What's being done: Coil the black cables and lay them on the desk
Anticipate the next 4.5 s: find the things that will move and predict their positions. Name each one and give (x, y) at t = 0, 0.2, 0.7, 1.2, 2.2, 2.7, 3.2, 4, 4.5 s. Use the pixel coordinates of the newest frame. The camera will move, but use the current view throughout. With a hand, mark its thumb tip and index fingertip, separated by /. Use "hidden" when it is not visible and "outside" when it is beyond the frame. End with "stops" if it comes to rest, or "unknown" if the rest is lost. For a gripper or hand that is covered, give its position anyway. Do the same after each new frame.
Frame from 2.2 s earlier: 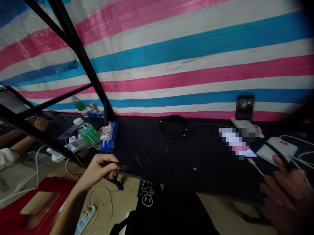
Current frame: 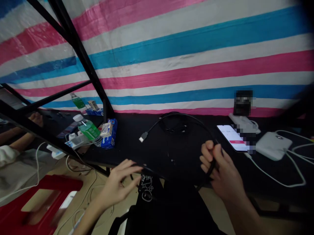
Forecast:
black cable with silver plugs: (196, 157) (173, 148) (172, 137) (151, 144) (183, 165) (196, 164) (205, 163) (185, 139) (171, 117)
left hand: (139, 176)/(145, 169) (150, 177)/(160, 168) (136, 129)/(141, 131) (15, 167)/(29, 163) (187, 152)/(181, 148) unknown
right hand: (211, 140)/(202, 148) (175, 148)/(173, 158) (198, 147)/(178, 137) outside (199, 199)/(195, 160) unknown

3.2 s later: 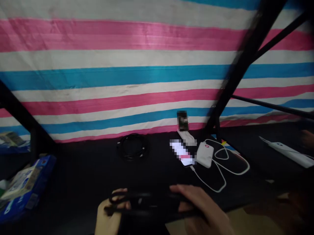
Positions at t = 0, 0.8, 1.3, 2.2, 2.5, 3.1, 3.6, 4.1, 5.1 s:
black cable with silver plugs: (150, 204) (133, 173) (121, 145) (128, 150) (132, 144) (133, 146) (133, 146) (134, 146) (84, 168)
black cable with silver plugs: (132, 146) (132, 146) (132, 146) (132, 146) (132, 146) (132, 146) (132, 146) (134, 149) (83, 170)
black coiled cable: (132, 148) (132, 148) hidden hidden hidden hidden hidden (132, 151) (82, 172)
left hand: (128, 192)/(127, 209) (114, 178)/(117, 180) (111, 150)/(114, 159) (118, 144)/(119, 152) (122, 139)/(123, 145) (118, 145)/(113, 143) (106, 146)/(106, 147) (140, 159)/(140, 151) (83, 185)/(80, 178)

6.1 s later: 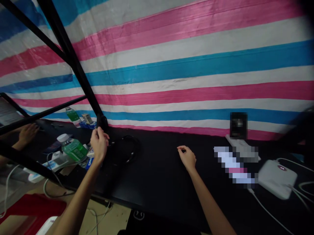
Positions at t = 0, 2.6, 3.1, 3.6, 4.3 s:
black cable with silver plugs: (104, 134) (231, 174) (254, 216) outside outside
right hand: (180, 149)/(178, 149) (301, 189)/(282, 183) unknown

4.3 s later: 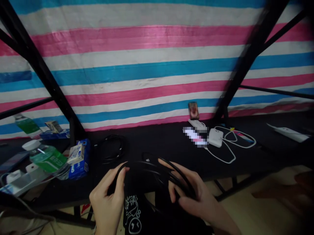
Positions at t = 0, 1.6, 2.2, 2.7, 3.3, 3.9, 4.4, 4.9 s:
black cable with silver plugs: (155, 180) (206, 188) (190, 181) (178, 177) (156, 145) (149, 133) stops
black cable with silver plugs: (109, 149) (109, 149) (109, 149) (109, 149) (109, 149) (109, 149) (113, 151) (113, 155)
left hand: (123, 171)/(125, 166) (189, 170)/(187, 178) (183, 171)/(179, 181) (168, 158)/(165, 173) (154, 143)/(154, 147) (159, 136)/(157, 134) (135, 146)/(127, 143) (130, 156)/(127, 154)
right hand: (175, 190)/(162, 160) (243, 177)/(228, 189) (202, 169)/(199, 157) (189, 157)/(188, 166) (165, 143)/(166, 149) (167, 134)/(166, 131) (169, 135)/(166, 135) (168, 135)/(166, 136)

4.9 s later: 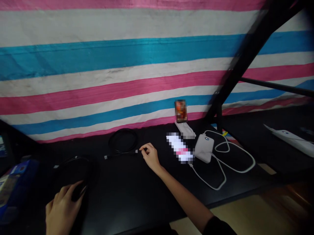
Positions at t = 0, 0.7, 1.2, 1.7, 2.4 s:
black cable with silver plugs: (69, 180) (65, 168) hidden hidden (129, 201)
left hand: (82, 190)/(82, 182) (75, 177)/(73, 176) unknown
right hand: (143, 149)/(140, 151) (143, 150)/(141, 152) (150, 165)/(147, 166) (144, 180)/(142, 176) (143, 186)/(141, 171)

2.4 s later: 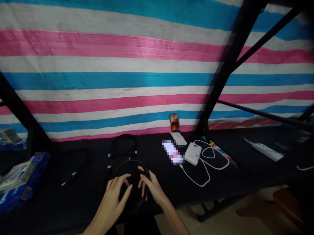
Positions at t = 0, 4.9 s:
right hand: (141, 174)/(139, 166) (175, 126)/(173, 126)

